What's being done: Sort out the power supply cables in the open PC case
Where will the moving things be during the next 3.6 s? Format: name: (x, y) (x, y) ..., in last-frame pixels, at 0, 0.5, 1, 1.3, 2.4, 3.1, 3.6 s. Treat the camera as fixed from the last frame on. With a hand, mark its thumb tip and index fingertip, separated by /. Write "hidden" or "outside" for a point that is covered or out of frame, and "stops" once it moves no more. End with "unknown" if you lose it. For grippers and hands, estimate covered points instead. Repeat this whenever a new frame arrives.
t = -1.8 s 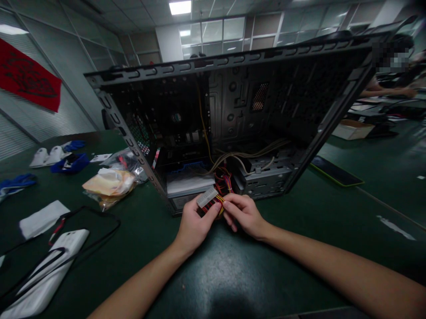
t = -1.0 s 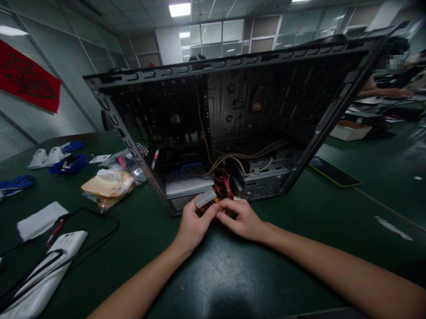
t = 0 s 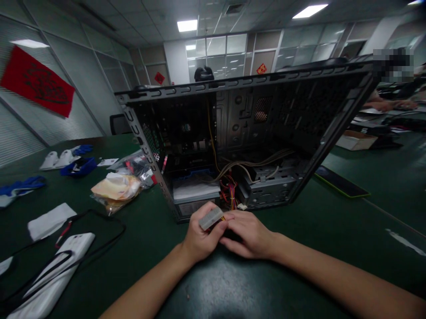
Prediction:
multicolored power cable bundle with white 24-pin connector: (214, 220) (214, 234) (190, 178) (186, 153) stops
left hand: (226, 222)/(225, 225) (233, 246)/(238, 222) (249, 253)/(251, 257) (248, 255)/(249, 257) (248, 259)/(252, 252) stops
right hand: (222, 240)/(222, 235) (225, 245)/(218, 243) (199, 188)/(192, 180) (187, 161)/(190, 162) (188, 159)/(191, 156) (191, 157)/(192, 151) (189, 158)/(191, 155)

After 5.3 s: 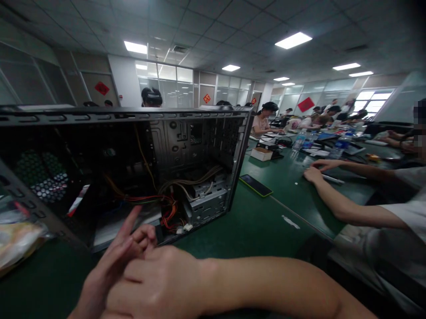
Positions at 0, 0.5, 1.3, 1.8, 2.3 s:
multicolored power cable bundle with white 24-pin connector: (133, 198) (110, 258) (165, 275) (168, 266) (183, 277)
left hand: (133, 235)/(143, 213) (141, 255)/(157, 248) (166, 254)/(167, 253) (176, 258)/(165, 264) (177, 261)/(182, 254)
right hand: outside outside/(164, 309) (173, 284)/(180, 277) (184, 233)/(193, 240) (192, 228)/(189, 223)

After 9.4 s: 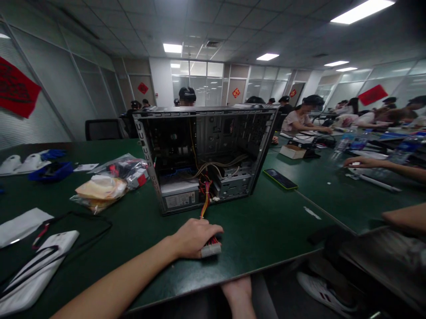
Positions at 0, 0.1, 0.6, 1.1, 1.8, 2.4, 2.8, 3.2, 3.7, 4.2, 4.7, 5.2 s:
multicolored power cable bundle with white 24-pin connector: (211, 243) (211, 241) (215, 238) (214, 205) (201, 199) (172, 157) (171, 154) (174, 154) (172, 154) (171, 153) (183, 169) (190, 169)
left hand: (220, 248)/(221, 235) (221, 250)/(221, 235) (223, 240)/(220, 233) (222, 212)/(225, 203) (202, 200)/(201, 198) (210, 208)/(210, 219) (212, 212)/(212, 223) (212, 212)/(212, 223) (214, 216)/(214, 227) (208, 210)/(209, 212) (187, 194)/(193, 178) (184, 185)/(191, 176)
right hand: (234, 243)/(227, 230) (233, 242)/(225, 230) (226, 260)/(217, 252) (253, 282)/(236, 267) (202, 211)/(197, 200) (176, 162)/(178, 163) (175, 158)/(177, 159) (176, 158)/(180, 159) (173, 158)/(177, 159) (170, 155)/(174, 158) (203, 214)/(212, 219) (198, 224)/(207, 226)

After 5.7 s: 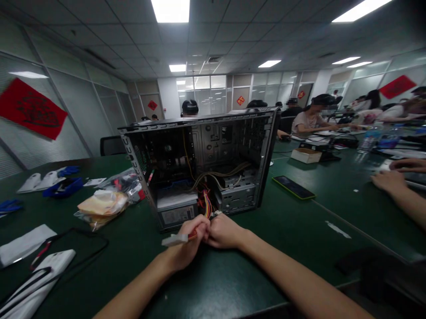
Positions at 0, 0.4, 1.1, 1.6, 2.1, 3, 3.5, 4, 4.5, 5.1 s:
multicolored power cable bundle with white 24-pin connector: (190, 236) (206, 245) (216, 228) (215, 217) (203, 209) (203, 210) stops
left hand: (205, 223)/(209, 233) (205, 230)/(202, 234) (208, 236)/(206, 246) (204, 229)/(208, 225) (200, 220)/(201, 224) (200, 219)/(202, 222) (199, 218)/(201, 223) (200, 216)/(203, 217) (201, 216)/(203, 209) (200, 217)/(203, 210)
right hand: (203, 237)/(211, 236) (200, 255)/(212, 240) (201, 238)/(200, 224) (202, 228)/(198, 220) (203, 216)/(209, 224) stops

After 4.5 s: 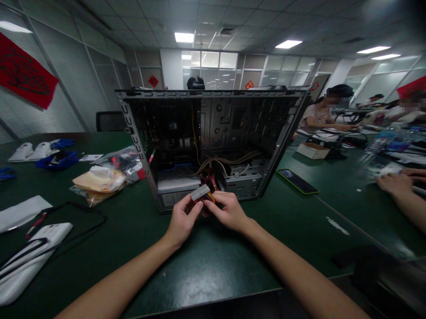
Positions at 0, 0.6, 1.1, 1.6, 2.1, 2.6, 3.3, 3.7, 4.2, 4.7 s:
multicolored power cable bundle with white 24-pin connector: (204, 197) (203, 198) (203, 196) (202, 196) (202, 196) (202, 203) (201, 205) (203, 199) (204, 202) (211, 182)
left hand: (204, 202)/(206, 195) (203, 202)/(205, 196) (203, 201)/(205, 196) (202, 202)/(204, 198) (201, 200)/(202, 195) (204, 205)/(203, 204) (198, 206)/(203, 204) (198, 204)/(205, 204) (199, 206)/(205, 205) (211, 211)/(210, 213)
right hand: (206, 202)/(211, 211) (205, 203)/(211, 212) (206, 200)/(214, 210) (205, 200)/(205, 204) (206, 201)/(206, 207) (205, 210)/(204, 211) (203, 215)/(207, 216) (203, 214)/(207, 213) (203, 215)/(210, 216) (215, 191)/(214, 193)

